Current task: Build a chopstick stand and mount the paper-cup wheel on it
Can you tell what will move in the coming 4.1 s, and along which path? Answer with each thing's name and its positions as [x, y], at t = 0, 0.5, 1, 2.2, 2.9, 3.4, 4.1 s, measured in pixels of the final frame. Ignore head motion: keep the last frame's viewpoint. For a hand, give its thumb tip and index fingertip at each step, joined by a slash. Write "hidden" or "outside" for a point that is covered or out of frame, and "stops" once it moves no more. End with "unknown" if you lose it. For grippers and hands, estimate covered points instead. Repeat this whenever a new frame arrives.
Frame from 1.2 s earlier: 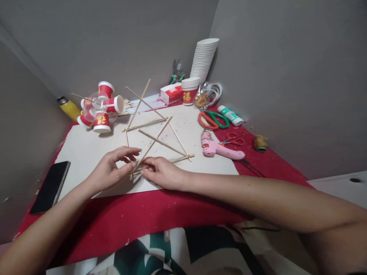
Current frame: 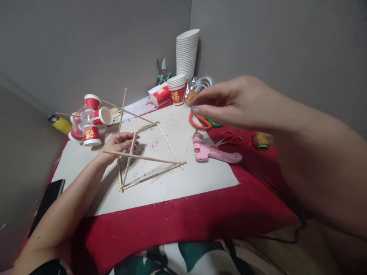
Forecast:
left hand: [137, 142]/[139, 139] [139, 141]/[138, 140] [111, 125]/[113, 133] [120, 142]/[120, 138] [120, 142]/[119, 138] [121, 142]/[121, 142] [120, 143]/[121, 144]
right hand: [190, 112]/[188, 115] [159, 119]/[160, 123] [157, 118]/[159, 120] [160, 122]/[163, 123] [154, 128]/[157, 126] [154, 128]/[158, 127] [152, 127]/[154, 127]

